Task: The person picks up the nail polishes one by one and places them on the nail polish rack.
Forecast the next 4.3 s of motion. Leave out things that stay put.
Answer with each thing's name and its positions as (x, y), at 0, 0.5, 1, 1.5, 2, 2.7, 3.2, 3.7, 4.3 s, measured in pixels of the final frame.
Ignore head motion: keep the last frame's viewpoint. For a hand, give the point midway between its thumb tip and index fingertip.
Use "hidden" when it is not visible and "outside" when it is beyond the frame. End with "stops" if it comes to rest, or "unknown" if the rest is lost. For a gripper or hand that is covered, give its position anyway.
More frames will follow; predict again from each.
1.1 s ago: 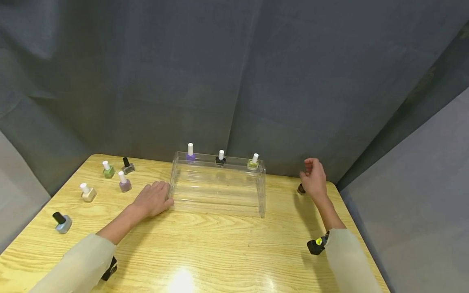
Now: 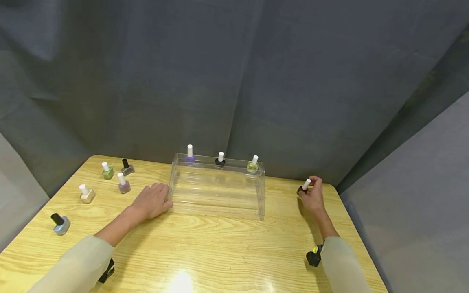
dark brown nail polish with white cap: (304, 188) (303, 188) (302, 185) (295, 177) (279, 175) (249, 173) (230, 171) (215, 172) (202, 170)
right hand: (310, 183) (309, 185) (309, 182) (302, 174) (286, 170) (258, 168) (240, 167) (225, 167) (211, 166)

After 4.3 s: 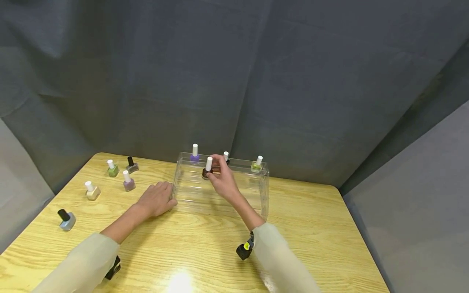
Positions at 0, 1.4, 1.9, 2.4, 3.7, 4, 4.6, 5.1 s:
dark brown nail polish with white cap: (207, 169) (195, 167) stops
left hand: (181, 196) (183, 193) (183, 193) (182, 195) (181, 196) (182, 197) (181, 196) (152, 187)
right hand: (216, 165) (204, 164) (202, 165) (206, 165) (275, 198) (272, 205) stops

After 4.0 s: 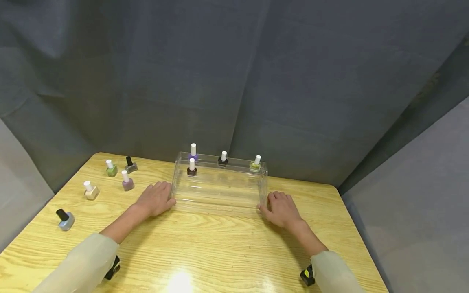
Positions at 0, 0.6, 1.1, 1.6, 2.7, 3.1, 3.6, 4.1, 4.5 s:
light blue nail polish with black cap: (65, 220) (65, 220) (65, 220) hidden (65, 218) (69, 217) (94, 211) (120, 201) (140, 194)
left hand: (180, 196) (180, 196) (150, 187) (89, 197) (77, 214) (81, 213) (105, 206) (131, 198) (151, 191)

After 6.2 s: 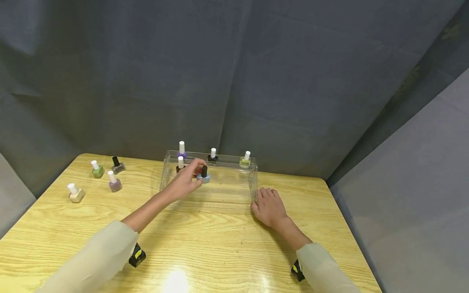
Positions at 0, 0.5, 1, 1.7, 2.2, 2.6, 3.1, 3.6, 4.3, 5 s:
light blue nail polish with black cap: (204, 175) (208, 169) (211, 168) stops
left hand: (212, 172) (215, 166) (219, 164) (220, 167) (221, 167) (220, 166) (211, 166) (178, 170) (124, 172) (124, 176)

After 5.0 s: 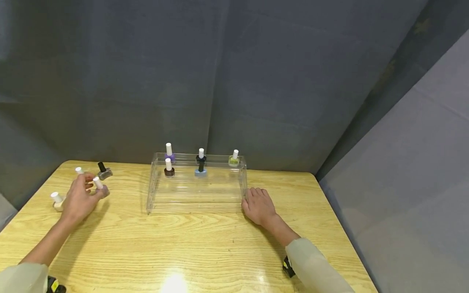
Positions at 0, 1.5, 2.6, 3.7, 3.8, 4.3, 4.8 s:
mauve nail polish with white cap: (101, 188) (125, 176) (198, 173) (231, 166) (231, 166) (235, 169) (236, 170)
left hand: (111, 181) (134, 172) (209, 170) (240, 163) (240, 164) (244, 166) (245, 167)

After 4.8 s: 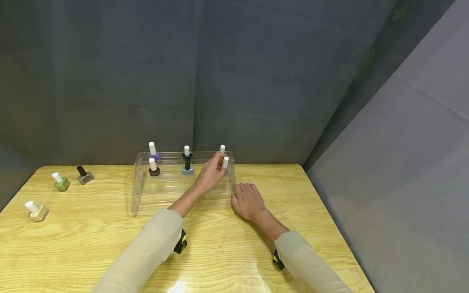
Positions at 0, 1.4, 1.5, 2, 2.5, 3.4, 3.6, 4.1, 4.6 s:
left hand: (233, 163) (174, 182) (162, 182) (90, 186) (53, 194) (48, 200) (51, 201) (50, 203) (60, 202)

